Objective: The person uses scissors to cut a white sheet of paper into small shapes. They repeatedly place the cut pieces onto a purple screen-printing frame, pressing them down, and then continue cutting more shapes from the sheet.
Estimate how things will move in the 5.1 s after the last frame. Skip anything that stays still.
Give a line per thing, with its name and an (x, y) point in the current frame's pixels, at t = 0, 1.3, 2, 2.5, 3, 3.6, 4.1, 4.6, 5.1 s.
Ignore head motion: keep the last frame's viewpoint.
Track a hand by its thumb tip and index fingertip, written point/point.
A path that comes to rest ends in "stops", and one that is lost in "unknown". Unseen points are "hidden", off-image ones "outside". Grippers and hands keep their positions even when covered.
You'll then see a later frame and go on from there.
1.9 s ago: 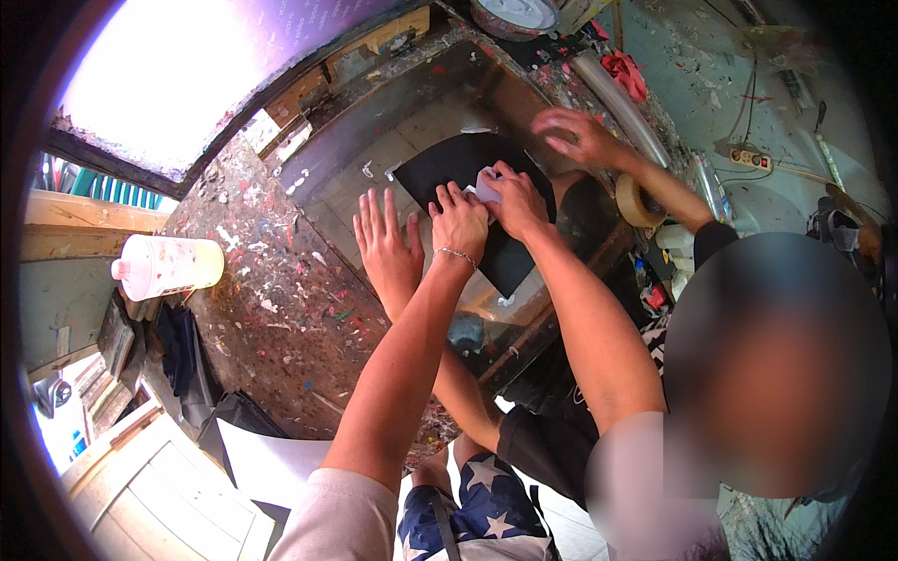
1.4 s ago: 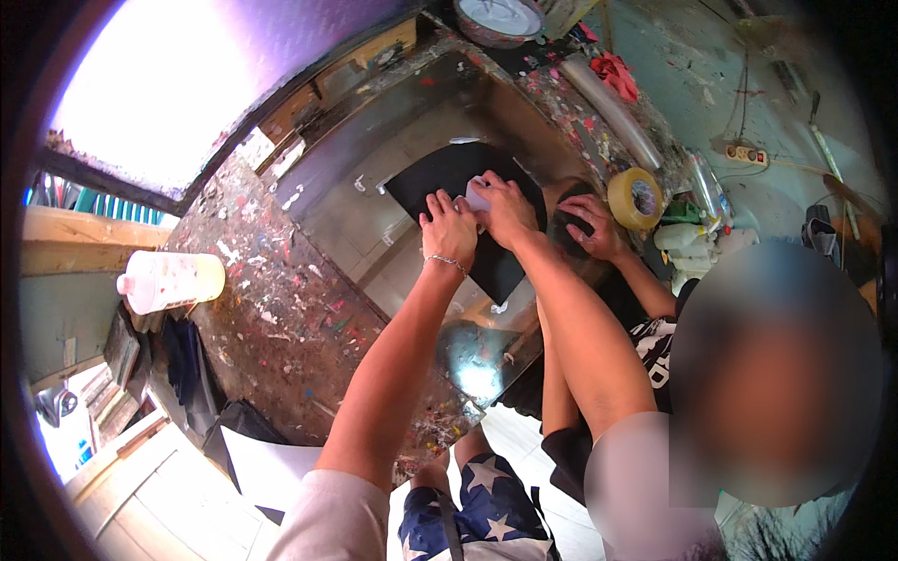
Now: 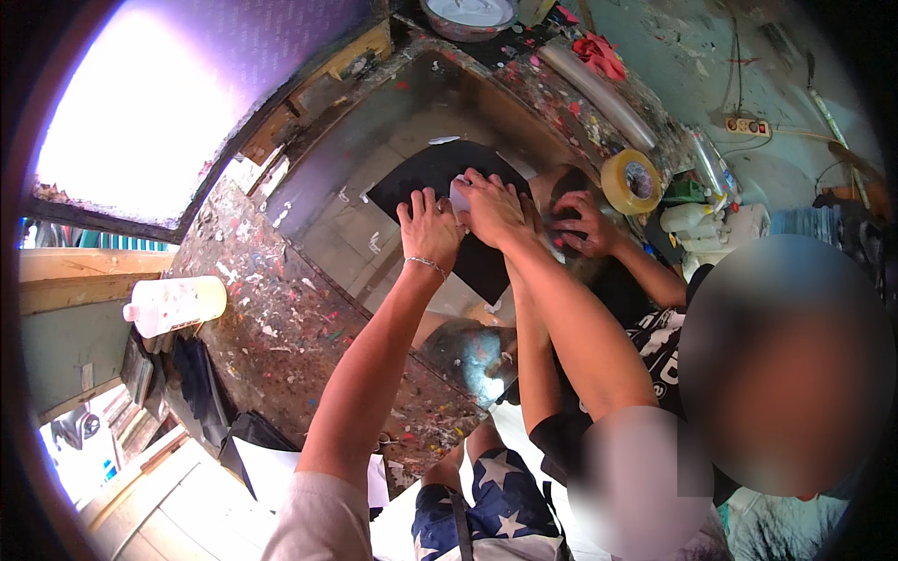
left hand: (461, 224)/(442, 204) (353, 396)/(343, 386) (330, 516)/(317, 513) (336, 503)/(321, 497) (330, 493)/(318, 490) (328, 495)/(322, 495) (325, 493)/(313, 486) (326, 488)/(317, 482) (322, 490)/(321, 488)
right hand: (466, 216)/(461, 186) (507, 156)/(507, 139) (354, 443)/(344, 424) (392, 429)/(386, 419) (376, 452)/(369, 440) (384, 436)/(378, 427) (393, 440)/(385, 431) (394, 448)/(385, 438) (412, 441)/(405, 428)

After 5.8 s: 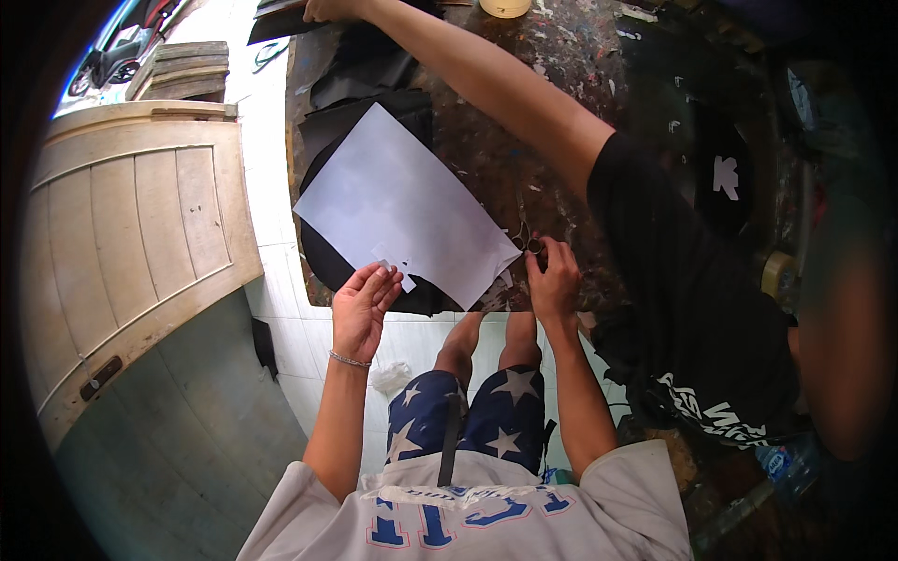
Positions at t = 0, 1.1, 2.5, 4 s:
small white paper strip: (387, 268) (367, 271) (362, 242) (463, 270)
left hand: (378, 269)/(381, 265) (373, 271)/(371, 266) (356, 240)/(354, 236) (451, 274)/(437, 260)
right hand: (528, 256)/(541, 240) (505, 246)/(506, 238) (512, 291)/(512, 273) (471, 272)/(470, 264)

